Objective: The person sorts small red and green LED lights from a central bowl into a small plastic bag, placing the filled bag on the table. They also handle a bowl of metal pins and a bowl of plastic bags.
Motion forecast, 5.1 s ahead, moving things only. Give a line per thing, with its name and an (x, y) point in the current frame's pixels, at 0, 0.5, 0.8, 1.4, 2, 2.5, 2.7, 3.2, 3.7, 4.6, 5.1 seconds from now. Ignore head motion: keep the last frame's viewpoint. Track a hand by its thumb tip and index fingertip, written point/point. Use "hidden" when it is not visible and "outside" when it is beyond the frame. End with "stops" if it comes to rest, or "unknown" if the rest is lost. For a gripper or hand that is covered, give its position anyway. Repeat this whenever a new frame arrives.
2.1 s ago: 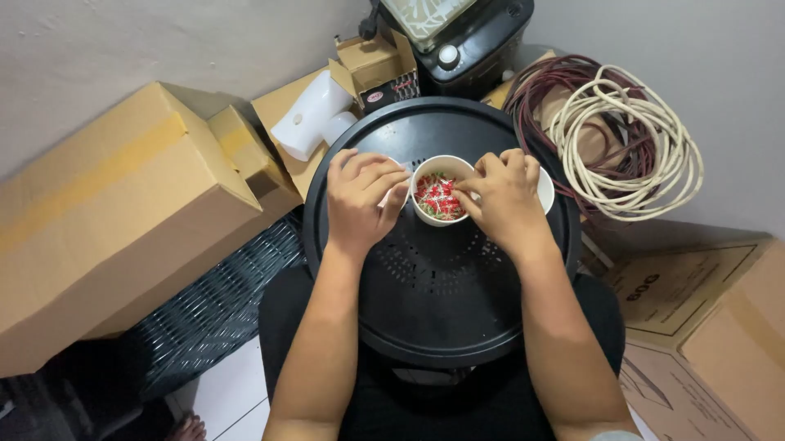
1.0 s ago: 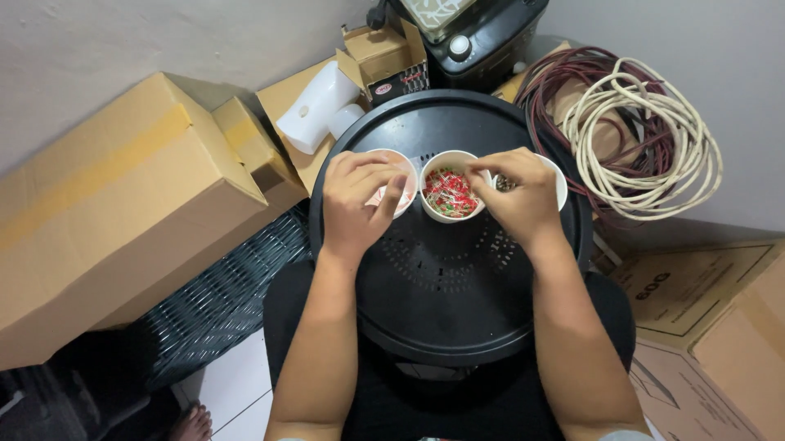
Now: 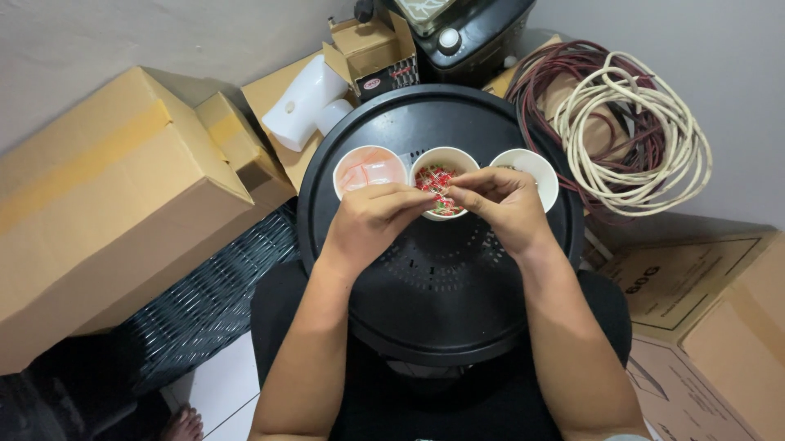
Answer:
paper cup of metal pins: (524, 181) (524, 181) (524, 181) (524, 181) (524, 181) (524, 181) (524, 181) (524, 181) (514, 187) (512, 169) (524, 170)
small red LED: (442, 195) (438, 199) (401, 230) hidden hidden hidden hidden hidden hidden hidden hidden
left hand: (432, 203)/(439, 196) (431, 209)/(432, 201) (396, 234)/(395, 230) (379, 221)/(382, 223) (379, 216)/(382, 218) (384, 218)/(382, 225) (381, 218)/(381, 225) (401, 212)/(402, 215) (401, 201)/(386, 166) (432, 212)/(407, 152) (425, 191)/(425, 175)
right hand: (448, 191)/(451, 176) (456, 186)/(449, 185) (507, 154)/(483, 162) (517, 147)/(493, 161) (522, 146)/(499, 160) (522, 146)/(498, 161) (521, 146)/(498, 162) (516, 149)/(494, 164) (486, 223)/(493, 155) (469, 209)/(475, 152) (450, 192)/(461, 188)

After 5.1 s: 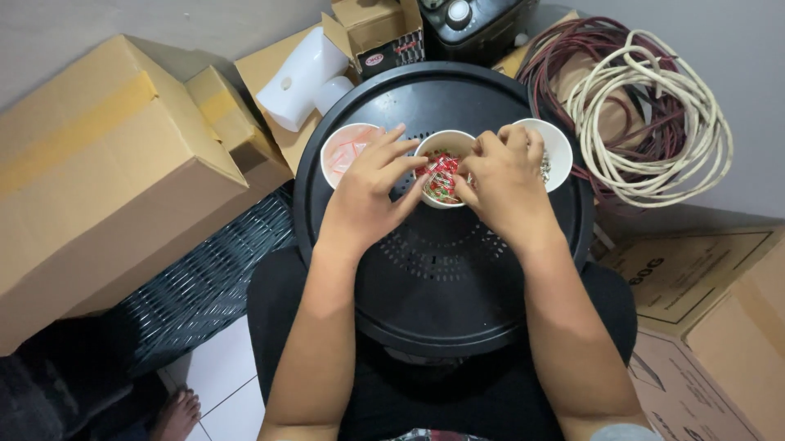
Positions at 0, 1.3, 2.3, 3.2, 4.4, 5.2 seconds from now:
left hand: (429, 178)/(429, 160) (378, 219)/(374, 220) (422, 196)/(420, 194) (430, 185)/(428, 185) (439, 187)/(440, 181) (386, 223)/(381, 222)
right hand: (455, 179)/(467, 174) (465, 170)/(473, 144) (439, 185)/(453, 186) (451, 181)/(454, 179) (454, 176)/(452, 163) (482, 144)/(478, 138)

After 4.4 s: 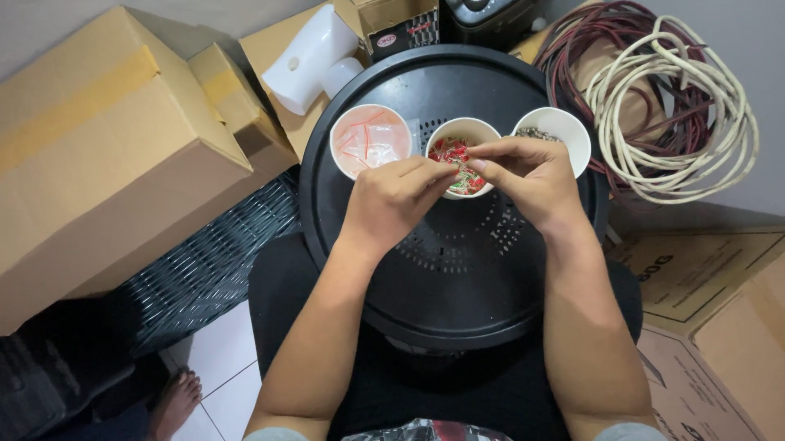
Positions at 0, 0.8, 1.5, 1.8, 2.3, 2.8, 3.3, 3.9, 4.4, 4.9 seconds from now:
left hand: (454, 175)/(456, 169) (395, 211)/(389, 209) (438, 184)/(438, 181) (441, 182)/(440, 181) (434, 166)/(438, 154) (438, 169)/(444, 157) (438, 170)/(444, 162) (446, 173)/(449, 165) (418, 199)/(421, 197) (405, 208)/(414, 199)
right hand: (469, 164)/(468, 150) (500, 131)/(496, 125) (450, 168)/(451, 169) (457, 168)/(455, 167) (465, 158)/(462, 150) (463, 166)/(459, 160) (468, 163)/(461, 156) (456, 172)/(455, 165) (462, 170)/(462, 166) (465, 164)/(470, 161)

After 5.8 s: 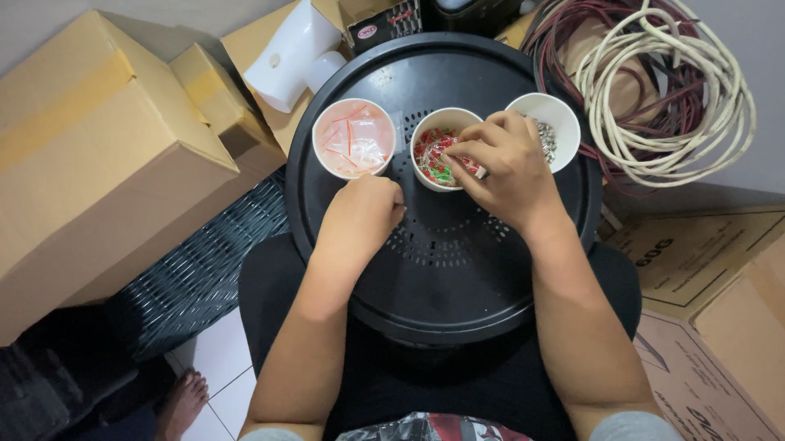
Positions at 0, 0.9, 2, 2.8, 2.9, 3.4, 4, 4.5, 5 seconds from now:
left hand: (393, 211)/(399, 199) (431, 173)/(437, 162) (399, 216)/(404, 206) (409, 218)/(412, 205) (416, 213)/(417, 203) (429, 191)/(424, 183) (434, 178)/(425, 169) (441, 174)/(447, 161) (441, 177)/(443, 162)
right hand: (449, 155)/(451, 154) (456, 166)/(461, 159) (488, 130)/(470, 139) (468, 135)/(459, 135) (453, 142)/(456, 137) (438, 162)/(444, 160) (453, 147)/(456, 131) (458, 163)/(462, 143) (456, 168)/(457, 163)

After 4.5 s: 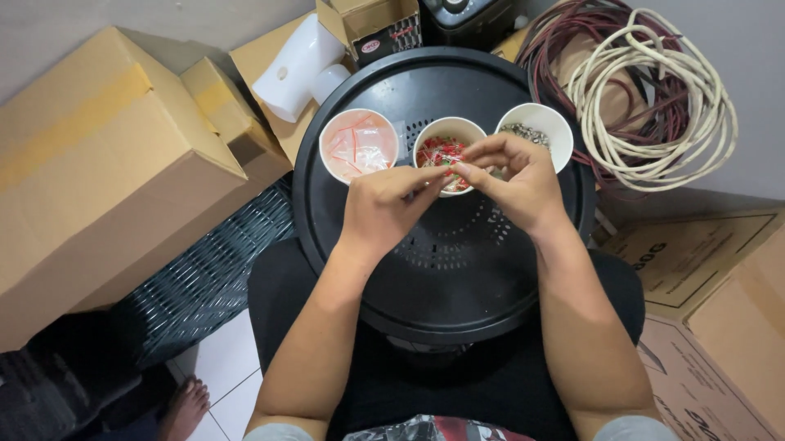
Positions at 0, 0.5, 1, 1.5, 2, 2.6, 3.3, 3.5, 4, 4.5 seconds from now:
small red LED: hidden hidden hidden hidden hidden hidden (458, 151) (455, 149) (472, 134) (476, 135)
left hand: (443, 179)/(449, 166) (443, 181)/(445, 167) (430, 222)/(428, 218) (413, 223)/(411, 214) (443, 228)/(431, 222) (439, 209)/(423, 209) (433, 181)/(440, 166) (438, 176)/(440, 169) (416, 227)/(412, 227) (426, 234)/(417, 230)
right hand: (458, 168)/(462, 150) (456, 173)/(457, 169) (469, 161)/(468, 162) (468, 159)/(465, 158) (445, 154)/(450, 158) (439, 157)/(436, 152) (454, 154)/(457, 148) (452, 151)/(456, 146) (484, 112)/(488, 105) (485, 116)/(489, 106)

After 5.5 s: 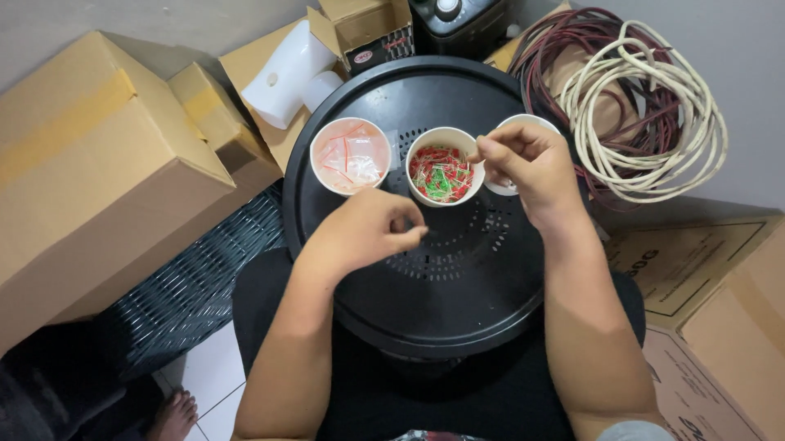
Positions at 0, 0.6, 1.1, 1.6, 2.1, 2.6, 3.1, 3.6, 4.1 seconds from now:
small red LED: hidden hidden hidden hidden hidden (427, 173) (431, 186) (427, 217) (424, 241)
left hand: (423, 233)/(422, 230) (417, 243)/(409, 239) (428, 242)/(423, 238) (437, 212)/(430, 212) (429, 192)/(423, 194) (418, 183)/(422, 173) (419, 190)/(426, 181) (419, 237)/(422, 233) (413, 238)/(412, 235)
right hand: (479, 138)/(480, 138) (486, 134)/(488, 137) (447, 163)/(444, 151) (443, 154)/(440, 148) (467, 141)/(460, 126) (446, 183)/(440, 130) (443, 193)/(431, 139) (470, 149)/(474, 116) (470, 152)/(474, 115)

